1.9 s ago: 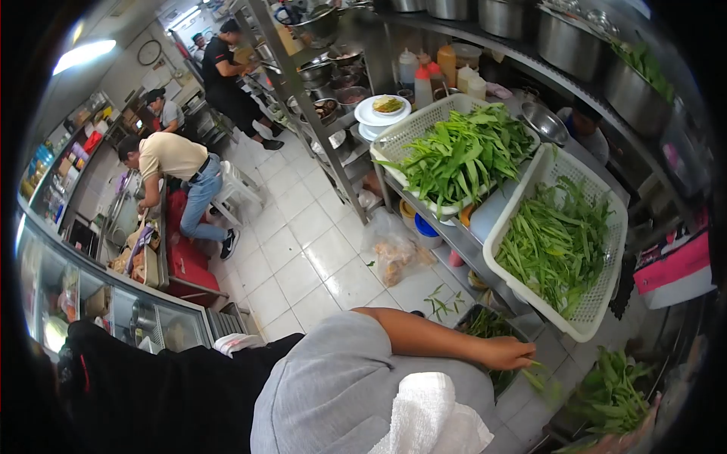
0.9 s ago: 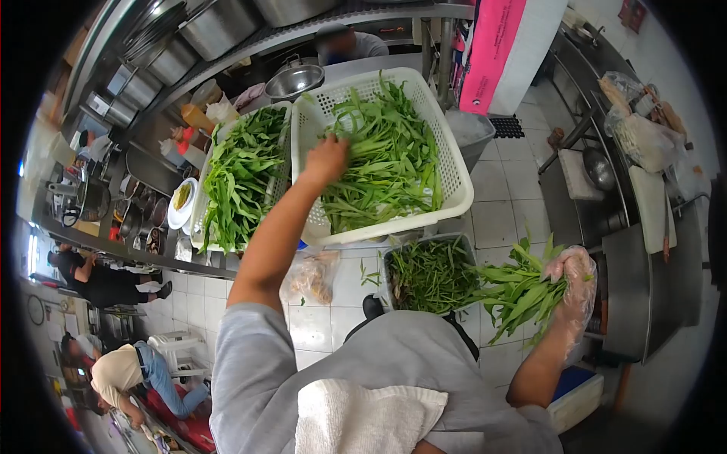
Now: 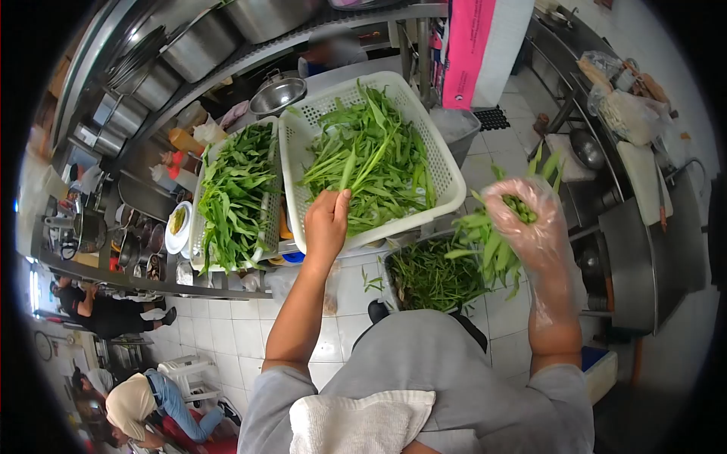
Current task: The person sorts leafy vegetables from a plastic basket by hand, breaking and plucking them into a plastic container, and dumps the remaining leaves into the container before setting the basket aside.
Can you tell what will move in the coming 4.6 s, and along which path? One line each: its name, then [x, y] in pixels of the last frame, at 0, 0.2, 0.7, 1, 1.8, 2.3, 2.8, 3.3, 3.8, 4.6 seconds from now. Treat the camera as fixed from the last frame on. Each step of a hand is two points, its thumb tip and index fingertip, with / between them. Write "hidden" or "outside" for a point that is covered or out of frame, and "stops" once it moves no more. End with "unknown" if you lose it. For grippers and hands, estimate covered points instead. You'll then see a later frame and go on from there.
bunch of leafy greens: [500, 233] [529, 188] [487, 172] [456, 222] [512, 269] [506, 191] [522, 255] [514, 280] [492, 247] [479, 243]
leafy green stalk: [366, 165] [375, 179] [386, 204] [424, 230] [377, 205] [413, 245] hidden hidden hidden hidden
left hand: [344, 189]/[342, 200] [352, 195]/[350, 210] [381, 214]/[375, 224] [418, 256]/[407, 263] [367, 222]/[362, 218] [402, 250]/[401, 243] [442, 271]/[443, 256] [351, 192]/[342, 192] [363, 182]/[362, 191] [441, 277]/[440, 275]
right hand: [494, 202]/[496, 195] [457, 193]/[459, 184] [408, 200]/[425, 205] [454, 173]/[450, 173] [534, 222]/[531, 217] [435, 234]/[440, 230] [555, 226]/[552, 222] [545, 245]/[540, 252] [500, 220]/[500, 215] [489, 199]/[482, 200]

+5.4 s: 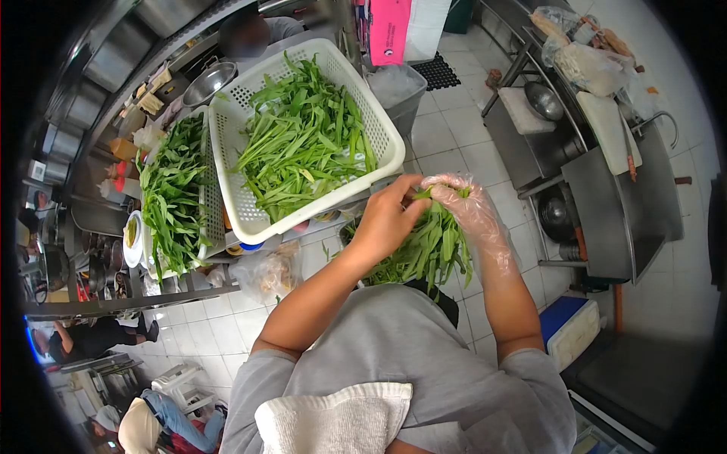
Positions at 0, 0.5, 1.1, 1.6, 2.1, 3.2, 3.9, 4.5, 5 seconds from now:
bunch of leafy greens: [434, 241] [449, 245] [452, 257] [444, 264] [417, 181] [457, 101] [436, 158] [495, 247] [470, 235]
leafy green stalk: hidden hidden hidden [227, 71] [288, 106] [300, 150] [376, 213] hidden hidden
left hand: [425, 198]/[422, 182] [390, 214]/[389, 207] [261, 141]/[259, 137] [220, 124]/[227, 124] [269, 167]/[270, 159] [275, 180]/[278, 176] [383, 238]/[379, 227] [276, 146]/[275, 145] [224, 129]/[220, 125]
right hand: [436, 186]/[428, 187] [450, 190]/[446, 194] [488, 206]/[479, 201] [472, 211]/[465, 214] [373, 176]/[364, 162] [363, 129]/[363, 119] [452, 93]/[445, 95] [522, 208]/[516, 208] [480, 217]/[480, 210]

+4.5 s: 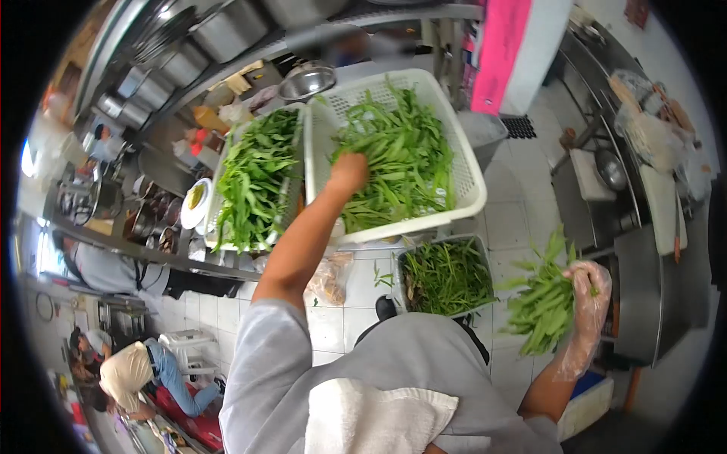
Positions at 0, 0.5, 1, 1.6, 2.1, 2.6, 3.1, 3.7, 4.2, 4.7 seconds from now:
bunch of leafy greens: [545, 301] [529, 285] [498, 291] [499, 280] [522, 151] [532, 239] [538, 296] [509, 279] [475, 146] [458, 195]
leafy green stalk: hidden hidden [363, 137] [322, 88] [412, 202] hidden hidden hidden hidden hidden
leafy green stalk: hidden hidden hidden hidden hidden hidden hidden [357, 139] [383, 176] [406, 180]
left hand: [367, 161]/[365, 160] [329, 133]/[324, 127] [329, 165]/[323, 165] [309, 148]/[320, 150] [397, 203]/[408, 222] [456, 278]/[453, 257] [360, 180]/[363, 171] [357, 162]/[350, 175] [389, 192]/[383, 197] [392, 195]/[390, 202]
right hand: [575, 271]/[570, 270] [541, 271]/[542, 265] [525, 256]/[521, 261] [521, 253]/[521, 249] [436, 191]/[439, 184] [559, 194]/[559, 191] [569, 266]/[565, 265] [526, 243]/[526, 235] [397, 193]/[398, 185] [426, 130]/[429, 129]

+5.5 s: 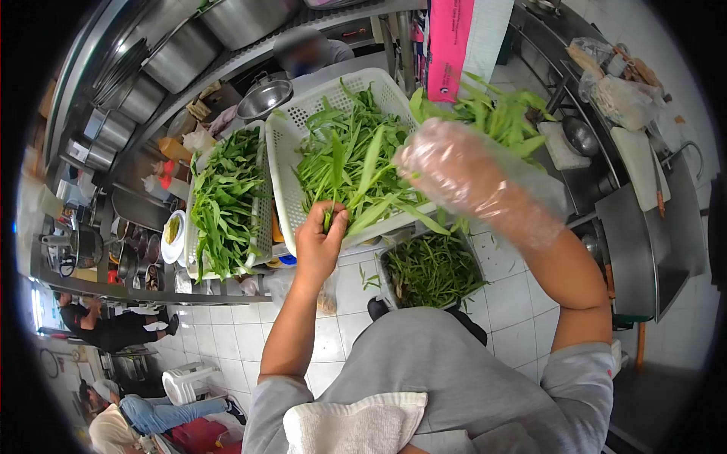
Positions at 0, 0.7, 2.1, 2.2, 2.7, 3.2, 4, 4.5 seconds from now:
bunch of leafy greens: [494, 125] [457, 179] [535, 266] [533, 267] [524, 263] [492, 289] [490, 295] [461, 282]
leafy green stalk: [358, 187] [356, 170] hidden hidden hidden hidden hidden hidden
leafy green stalk: hidden hidden [346, 164] [333, 141] hidden hidden hidden hidden
left hand: [344, 211]/[340, 209] [366, 219]/[362, 216] [321, 168]/[323, 155] [309, 144]/[305, 134] [340, 184]/[325, 168] [420, 279]/[418, 280] [411, 271]/[410, 272] [433, 252]/[430, 254]
right hand: [413, 169]/[411, 156] [390, 187]/[390, 170] [590, 235]/[583, 231] [588, 233]/[578, 231] [570, 223]/[560, 223] [512, 272]/[507, 277] [501, 281]/[498, 280] [470, 249]/[469, 244]

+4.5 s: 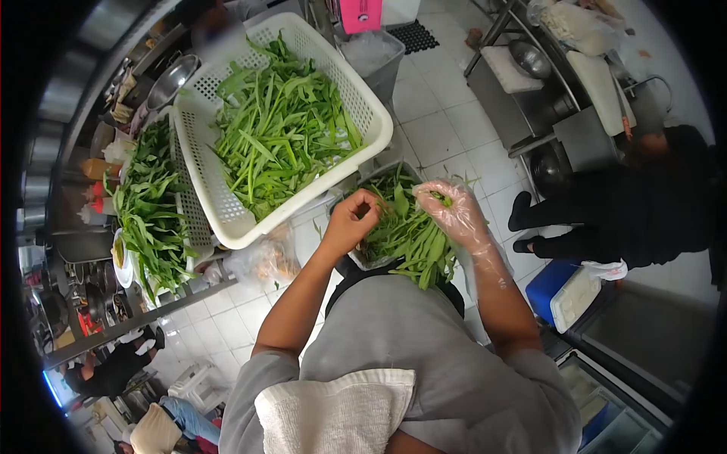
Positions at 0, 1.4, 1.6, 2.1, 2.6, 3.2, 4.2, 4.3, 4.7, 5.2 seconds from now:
bunch of leafy greens: [418, 236] [444, 244] [435, 241] [451, 212] [463, 72] [501, 162] [489, 239] [483, 231] [449, 199] [432, 134]
leafy green stalk: hidden hidden [247, 89] [251, 106] [327, 163] [414, 206] hidden hidden hidden hidden
leafy green stalk: hidden hidden hidden hidden hidden hidden [253, 82] [262, 93] [323, 104] [328, 174]
left hand: [380, 206]/[376, 208] [264, 150]/[256, 151] [220, 126]/[214, 125] [224, 155]/[213, 144] [314, 177]/[312, 163] [405, 221]/[403, 205] [223, 132]/[231, 134] [231, 136]/[244, 143] [270, 143]/[276, 151] [315, 174]/[318, 187]
right hand: [422, 197]/[419, 190] [473, 195]/[472, 203] [462, 193]/[460, 201] [469, 163]/[467, 155] [364, 150]/[364, 137] [541, 106]/[531, 102] [530, 197]/[527, 197] [519, 190]/[520, 190] [405, 185]/[406, 160] [343, 169]/[343, 163]

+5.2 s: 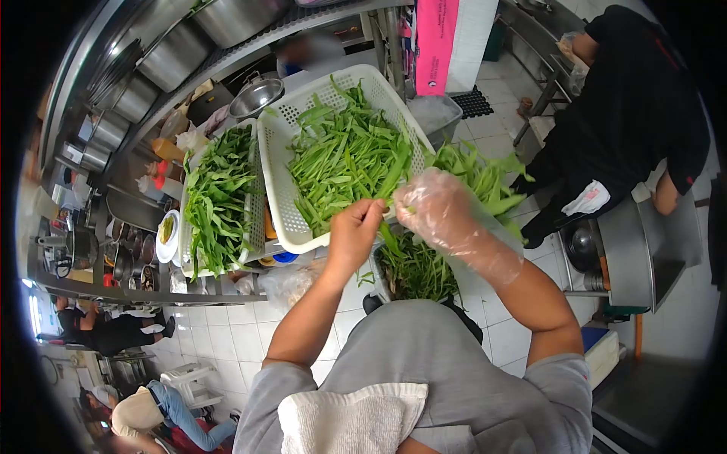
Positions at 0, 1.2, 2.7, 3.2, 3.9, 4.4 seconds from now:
bunch of leafy greens: [475, 184] [525, 268] [482, 270] [463, 244] [426, 191] [526, 163]
leafy green stalk: hidden hidden [338, 163] [329, 136] [362, 165] [383, 162]
left hand: [381, 203]/[381, 215] [327, 154]/[325, 149] [324, 181]/[316, 181] [310, 170]/[313, 175] [353, 199]/[351, 205] [340, 194]/[340, 197]
right hand: [405, 201]/[406, 197] [570, 223]/[565, 228] [505, 233]/[504, 236] [482, 211]/[483, 208] [383, 141]/[387, 135] [546, 103]/[546, 102]

